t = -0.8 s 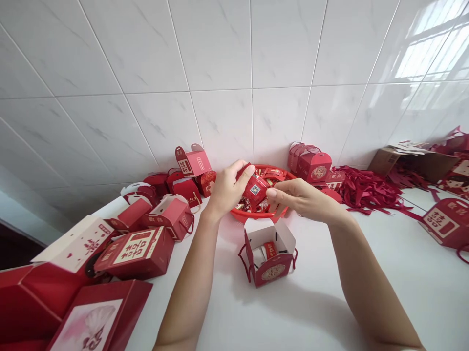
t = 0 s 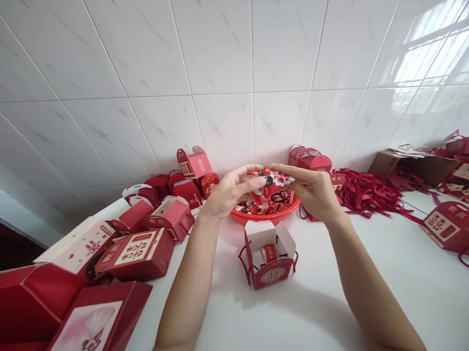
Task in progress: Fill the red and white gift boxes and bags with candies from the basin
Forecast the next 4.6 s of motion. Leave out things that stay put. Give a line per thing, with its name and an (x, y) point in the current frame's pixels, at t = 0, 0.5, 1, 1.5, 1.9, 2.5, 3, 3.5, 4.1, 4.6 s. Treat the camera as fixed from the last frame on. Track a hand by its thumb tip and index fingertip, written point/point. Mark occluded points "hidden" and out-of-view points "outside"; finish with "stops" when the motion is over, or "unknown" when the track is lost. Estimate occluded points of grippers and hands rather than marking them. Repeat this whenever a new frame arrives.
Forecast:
red gift box with round gold emblem and cord handles: (268, 258) (268, 258) (268, 258) (268, 258) (268, 258) (277, 257) (286, 258) (289, 260) (296, 261) (294, 262)
red snack packet with white flower print: (271, 181) (270, 179) (275, 181) (283, 189) (262, 248) (262, 248) hidden hidden hidden hidden
left hand: (264, 173)/(264, 170) (277, 190)/(265, 161) (277, 180)/(279, 179) (271, 180)/(274, 178) (262, 188)/(263, 184) (255, 242)/(265, 234) (272, 247)/(277, 235) (271, 250)/(275, 235) (293, 272)/(302, 240) (286, 269)/(279, 253)
right hand: (290, 183)/(270, 168) (285, 176)/(280, 174) (287, 170)/(293, 173) (286, 173)/(293, 179) (272, 217)/(275, 220) (301, 232)/(295, 231) (297, 262)/(297, 248) (293, 269)/(298, 251) (309, 250)/(314, 229) (286, 259)/(290, 234)

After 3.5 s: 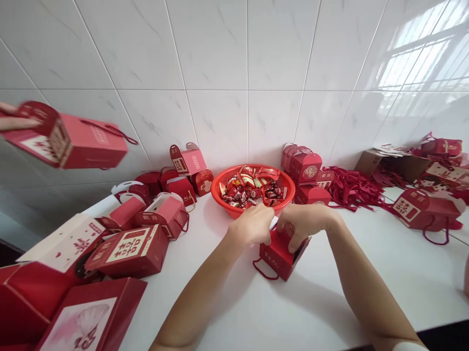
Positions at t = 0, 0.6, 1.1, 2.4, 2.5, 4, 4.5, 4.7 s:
red gift box with round gold emblem and cord handles: (283, 251) (289, 251) (287, 252) (335, 192) stops
red arched gift box with cream double-happiness label: (188, 160) (188, 160) (188, 160) (188, 160) (188, 160) (191, 158) (254, 176) (293, 223)
left hand: (266, 242)/(269, 228) (286, 261)/(295, 232) (280, 258)/(273, 244) (254, 213)/(254, 200) (253, 214)/(253, 200) (185, 139)/(186, 146) (239, 141)/(238, 139) (276, 186)/(280, 184)
right hand: (287, 258)/(291, 242) (301, 240)/(306, 222) (280, 250)/(283, 227) (333, 186)/(345, 184) unknown

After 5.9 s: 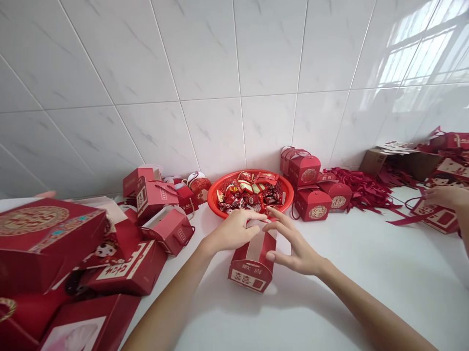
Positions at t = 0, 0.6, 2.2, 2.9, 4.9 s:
red arched gift box with cream double-happiness label: (253, 261) (248, 261) (260, 271) stops
red snack packet with yellow patch: hidden hidden hidden (247, 191) (285, 185)
left hand: (257, 228)/(271, 219) (235, 236)/(253, 232) (246, 195)/(242, 183) (252, 180)/(249, 185) (264, 218)/(263, 195)
right hand: (266, 255)/(263, 233) (278, 251)/(268, 241) (284, 230)/(274, 225) (289, 215)/(286, 215) (286, 184)/(286, 177)

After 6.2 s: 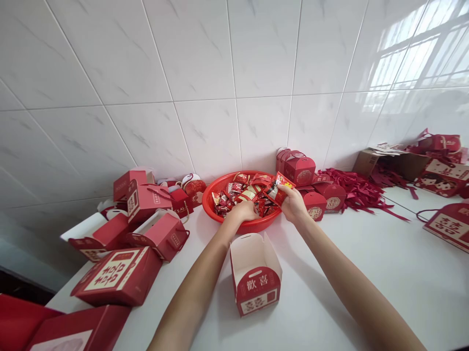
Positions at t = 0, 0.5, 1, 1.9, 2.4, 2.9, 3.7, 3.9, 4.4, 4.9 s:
bunch of small dark red wrapped candies: hidden hidden hidden hidden hidden hidden hidden hidden (256, 199) (259, 184)
left hand: (254, 222)/(254, 223) (258, 228)/(265, 221) (261, 224)/(265, 226) (274, 214)/(276, 217) (262, 219)/(268, 217) (261, 216)/(266, 199) unknown

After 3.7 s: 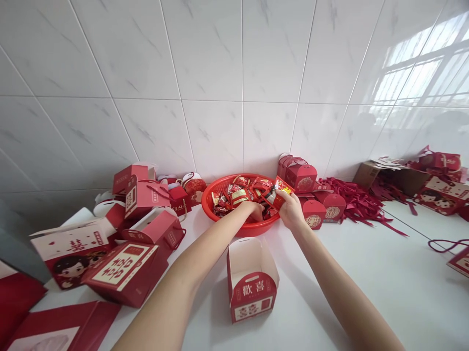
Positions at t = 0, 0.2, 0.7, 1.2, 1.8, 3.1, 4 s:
red snack packet with yellow patch: (278, 193) (278, 195) (279, 194) (279, 194) (275, 195) (275, 197) (264, 211)
bunch of small dark red wrapped candies: hidden hidden (256, 203) (259, 188) (259, 192) (256, 193) (240, 274)
right hand: (274, 189)/(278, 186) (274, 189)/(277, 187) (274, 189)/(277, 186) (274, 190)/(276, 185) (267, 192)/(270, 187) (265, 196)/(264, 188) (255, 204)/(257, 200)

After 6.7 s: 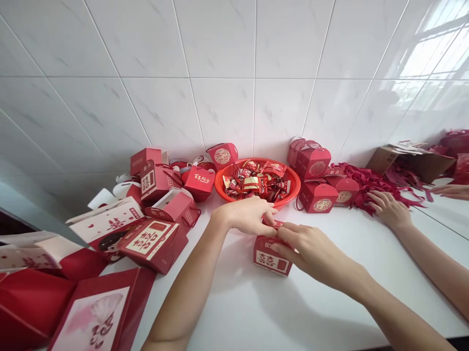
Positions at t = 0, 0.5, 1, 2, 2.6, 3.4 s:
red arched gift box with cream double-happiness label: (273, 250) (278, 244) (280, 241) hidden (344, 188) (348, 188)
left hand: (273, 233)/(272, 236) (275, 241)/(267, 233) (287, 237)/(273, 237) (268, 199)/(268, 205) (268, 200)/(267, 206) (213, 156)/(212, 144)
right hand: (274, 243)/(280, 251) (282, 228)/(279, 220) (275, 240)/(275, 225) unknown

